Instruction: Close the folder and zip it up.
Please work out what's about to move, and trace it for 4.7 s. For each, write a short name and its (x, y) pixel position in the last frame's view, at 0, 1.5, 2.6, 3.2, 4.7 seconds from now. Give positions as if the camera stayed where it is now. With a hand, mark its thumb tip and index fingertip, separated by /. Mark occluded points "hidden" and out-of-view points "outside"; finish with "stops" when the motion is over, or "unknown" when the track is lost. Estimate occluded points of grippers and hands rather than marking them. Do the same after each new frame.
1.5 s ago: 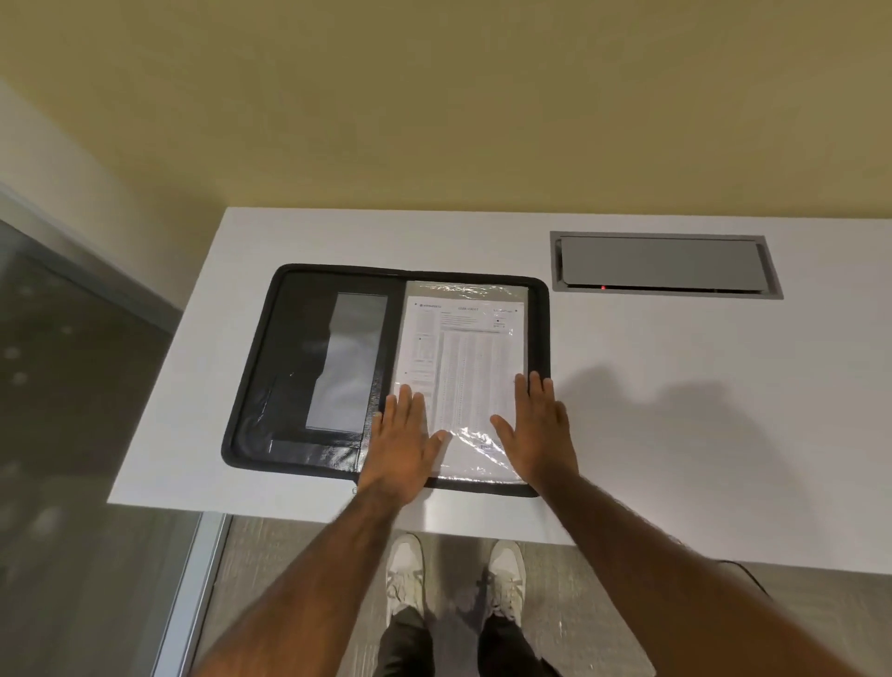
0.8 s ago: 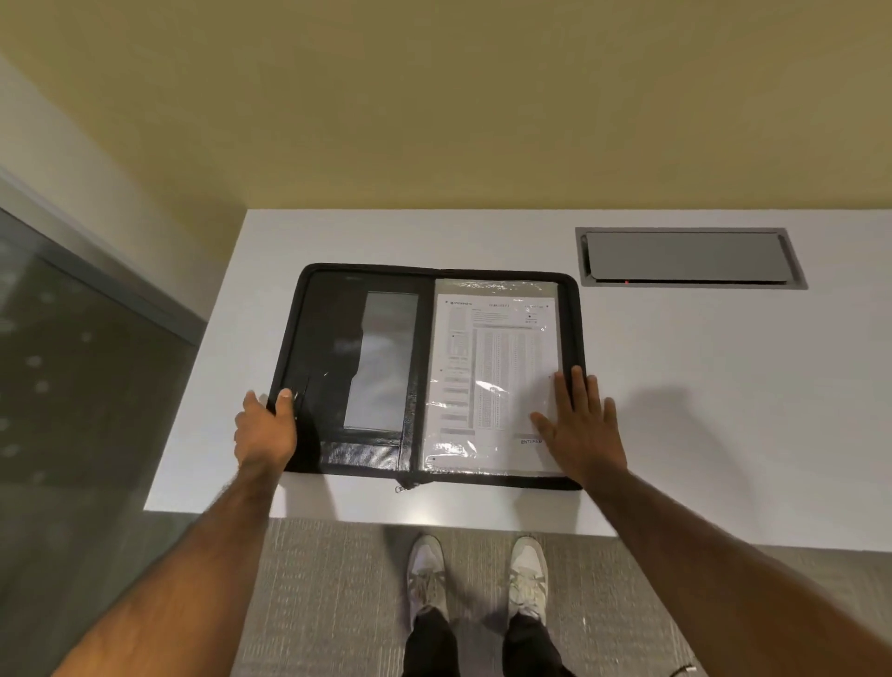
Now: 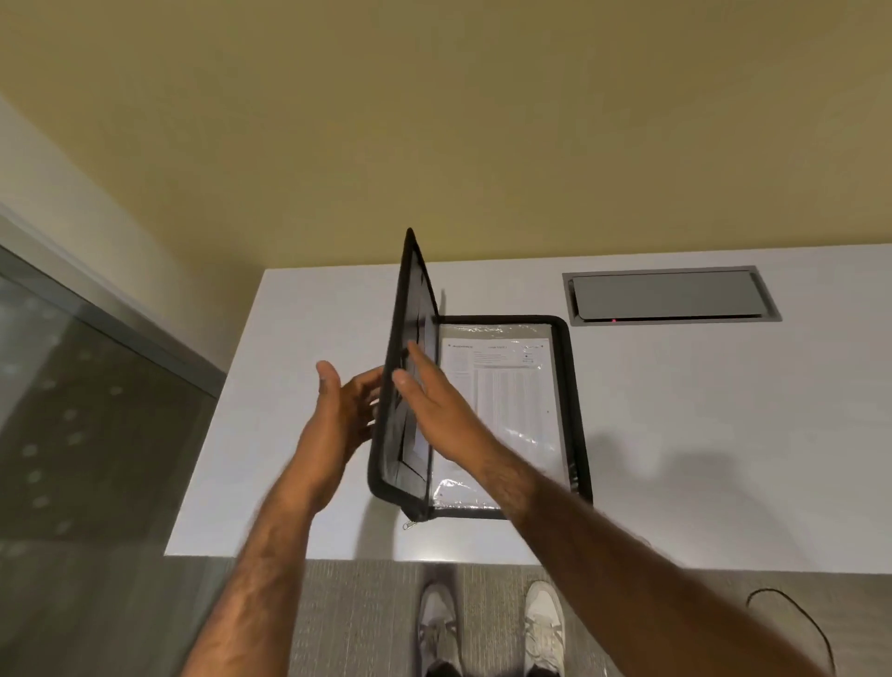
black zip portfolio folder with blue stripe: (467, 405) (509, 412) (508, 414) (508, 414) (515, 411)
left hand: (340, 366)/(399, 368) (401, 516)/(421, 484) (417, 522)/(416, 533) (413, 516)/(414, 526) (425, 506)/(417, 515)
right hand: (399, 369)/(414, 340) (549, 463)/(563, 432) (435, 523)/(442, 529) (492, 522)/(498, 521) (595, 401)/(593, 395)

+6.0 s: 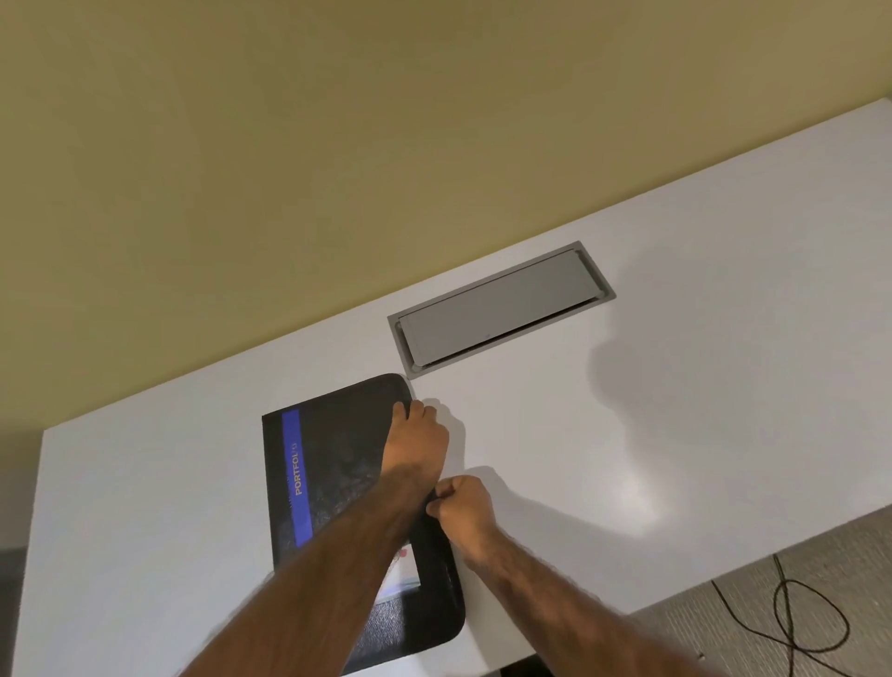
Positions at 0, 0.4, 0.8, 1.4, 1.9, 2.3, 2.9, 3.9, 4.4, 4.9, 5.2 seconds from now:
left hand: (428, 451)/(426, 430) (430, 444)/(433, 417) (409, 403)/(418, 367) (378, 366)/(365, 362) (348, 382)/(331, 387) (340, 377)/(355, 370) (332, 385)/(353, 387) (349, 381)/(362, 387) (340, 387)/(342, 389) (339, 386)/(354, 390) (329, 388)/(339, 392)
right hand: (431, 504)/(428, 507) (430, 495)/(430, 496) (432, 504)/(434, 502) (435, 498)/(437, 504) (435, 482)/(431, 493) (388, 418)/(394, 406) (380, 381)/(390, 380) (400, 384)/(399, 385) unknown

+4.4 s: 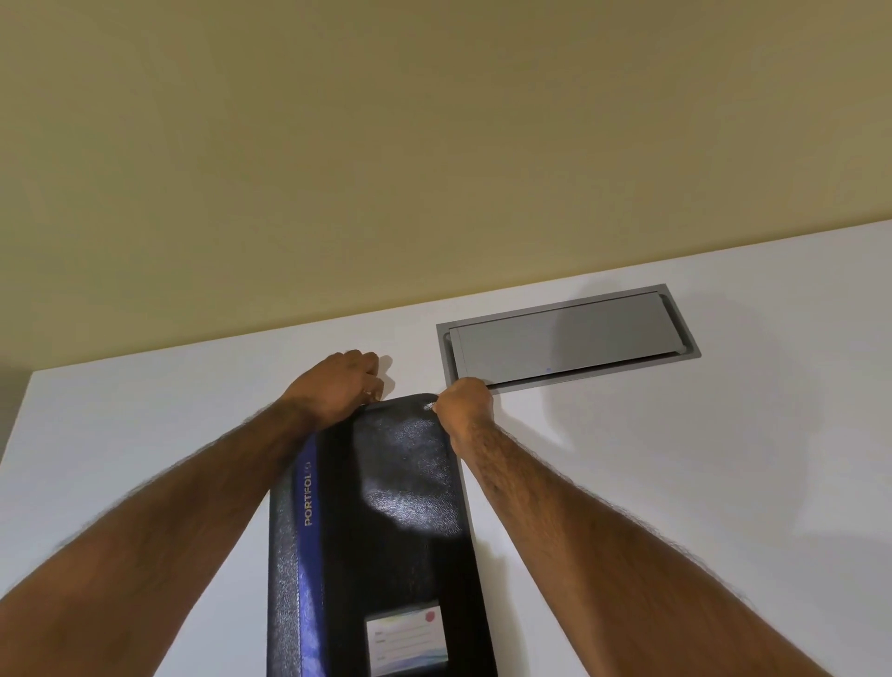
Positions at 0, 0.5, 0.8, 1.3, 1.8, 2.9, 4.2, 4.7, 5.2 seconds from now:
black zip portfolio folder with blue stripe: (379, 550) (379, 550) (379, 552) (379, 555) (381, 559) (376, 569) (363, 441) stops
left hand: (372, 395)/(374, 397) (371, 394)/(387, 403) (359, 393)/(370, 401) (309, 403)/(314, 409) (257, 423)/(272, 409) (279, 598)/(285, 567) (278, 458)/(275, 436) (281, 456)/(288, 437) (307, 470)/(279, 440)

